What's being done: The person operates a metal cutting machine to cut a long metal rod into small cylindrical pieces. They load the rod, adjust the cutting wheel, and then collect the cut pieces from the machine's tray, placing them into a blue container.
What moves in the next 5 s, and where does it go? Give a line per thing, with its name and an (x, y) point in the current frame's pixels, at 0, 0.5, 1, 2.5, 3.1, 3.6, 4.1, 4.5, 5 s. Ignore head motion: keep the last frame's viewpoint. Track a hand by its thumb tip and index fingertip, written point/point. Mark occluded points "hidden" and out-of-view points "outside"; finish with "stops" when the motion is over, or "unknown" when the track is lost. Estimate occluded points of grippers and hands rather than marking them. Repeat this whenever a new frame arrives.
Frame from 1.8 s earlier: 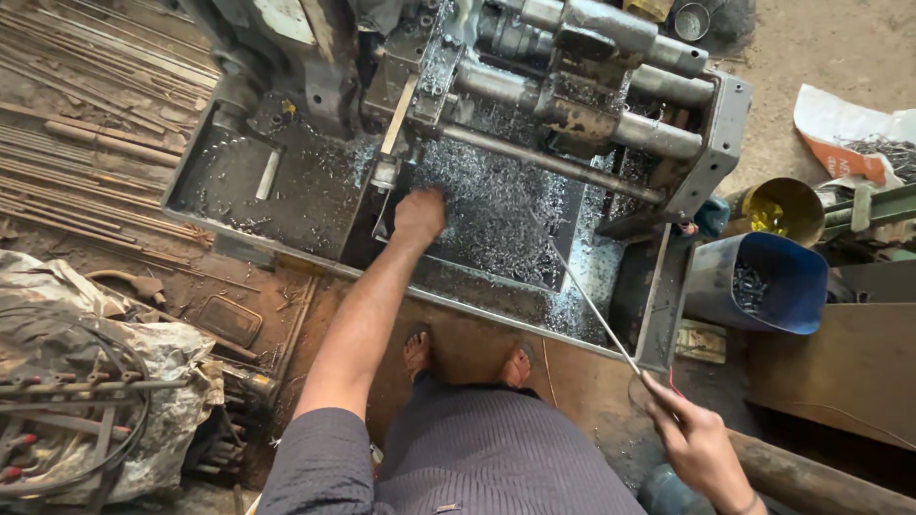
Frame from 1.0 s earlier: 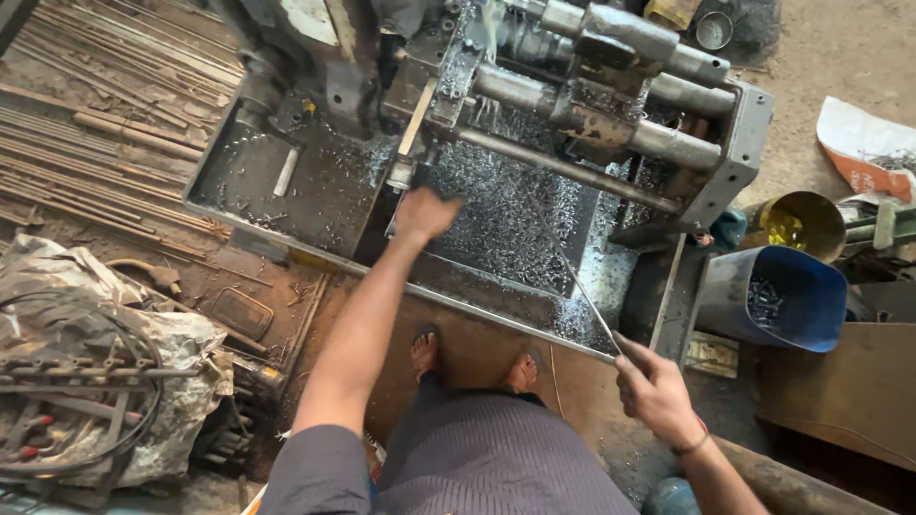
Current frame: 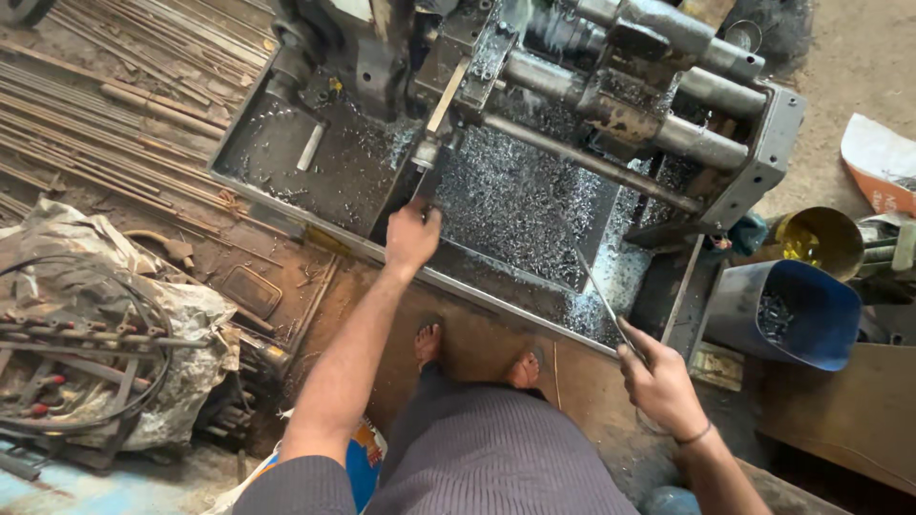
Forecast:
long thin metal hook rod: (604, 303) (612, 342) (597, 333) (607, 272) (641, 316) (578, 245) (630, 265) (600, 250) (632, 283)
left hand: (435, 210)/(429, 204) (432, 213)/(432, 205) (430, 213)/(429, 204) (439, 216)/(438, 212) (445, 221)/(437, 219) (453, 227)/(439, 225) (461, 234)/(448, 235) (461, 240)/(452, 242) (462, 246)/(461, 246)
right hand: (621, 354)/(617, 327) (659, 426)/(652, 394) (627, 401)/(620, 366) (626, 317)/(628, 292) (690, 420)/(685, 378) (640, 352)/(630, 303) (694, 394)/(686, 345) (663, 351)/(663, 331) (677, 400)/(685, 358)

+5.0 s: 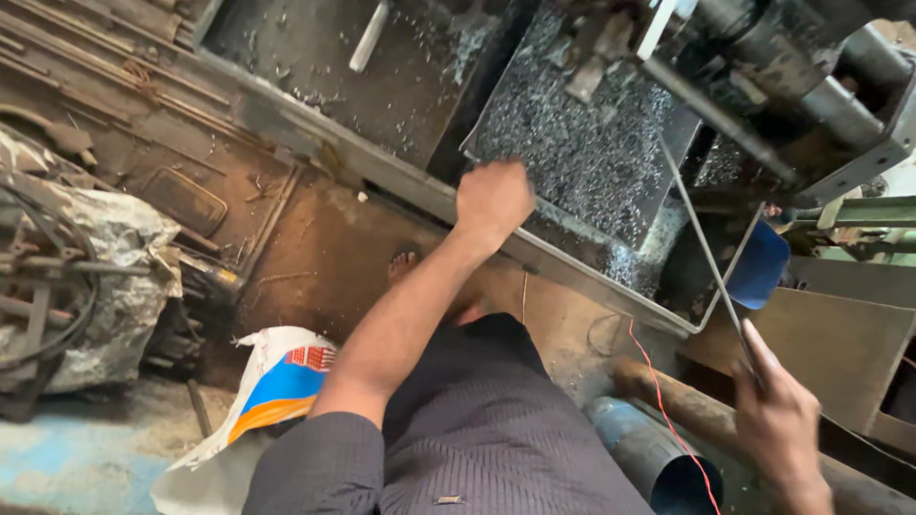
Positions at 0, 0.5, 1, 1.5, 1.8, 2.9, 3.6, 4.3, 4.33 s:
long thin metal hook rod: (704, 246) (676, 233) (689, 248) (666, 214) (664, 245) (690, 287) (691, 209) (671, 275) (667, 277)
left hand: (518, 185)/(512, 184) (511, 166)/(506, 161) (515, 161)/(502, 155) (523, 165)/(501, 160) (517, 166)/(500, 161) (530, 116)/(547, 138) (547, 153)/(544, 153) (562, 155)/(559, 143) (565, 154)/(560, 140)
right hand: (739, 364)/(752, 326) (685, 301)/(690, 269) (697, 325)/(705, 300) (680, 280)/(673, 254) (690, 295)/(673, 270) (681, 405)/(683, 377) (680, 287)/(684, 265) (698, 383)/(686, 349) (695, 393)/(684, 359)

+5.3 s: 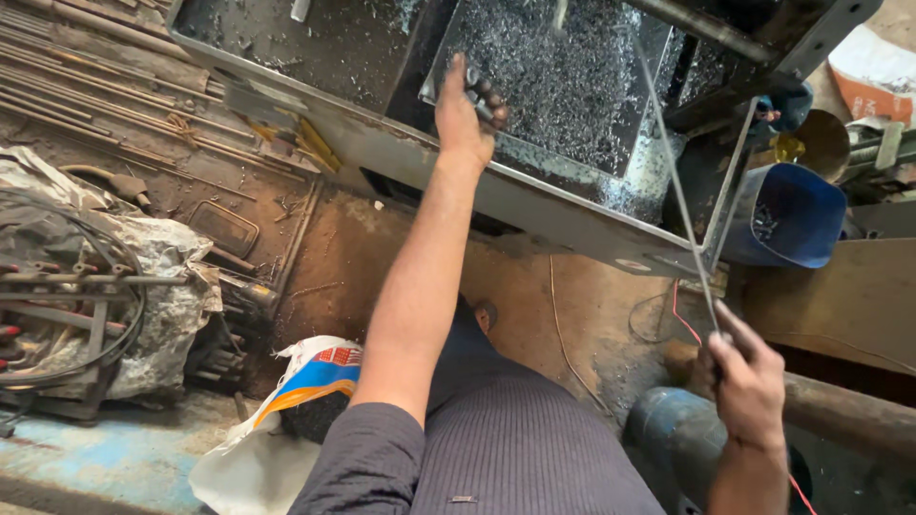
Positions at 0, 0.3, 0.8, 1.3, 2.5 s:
long thin metal hook rod: (676, 183) (665, 130) (658, 115) (677, 174) (616, 85)
left hand: (459, 57)/(471, 78) (476, 61)/(479, 78) (495, 65)/(490, 59) (510, 77)/(498, 60) (506, 69)/(493, 61)
right hand: (711, 339)/(712, 305) (678, 235)/(681, 208) (674, 204)/(675, 177) (714, 266)/(700, 237) (637, 143)/(635, 112)

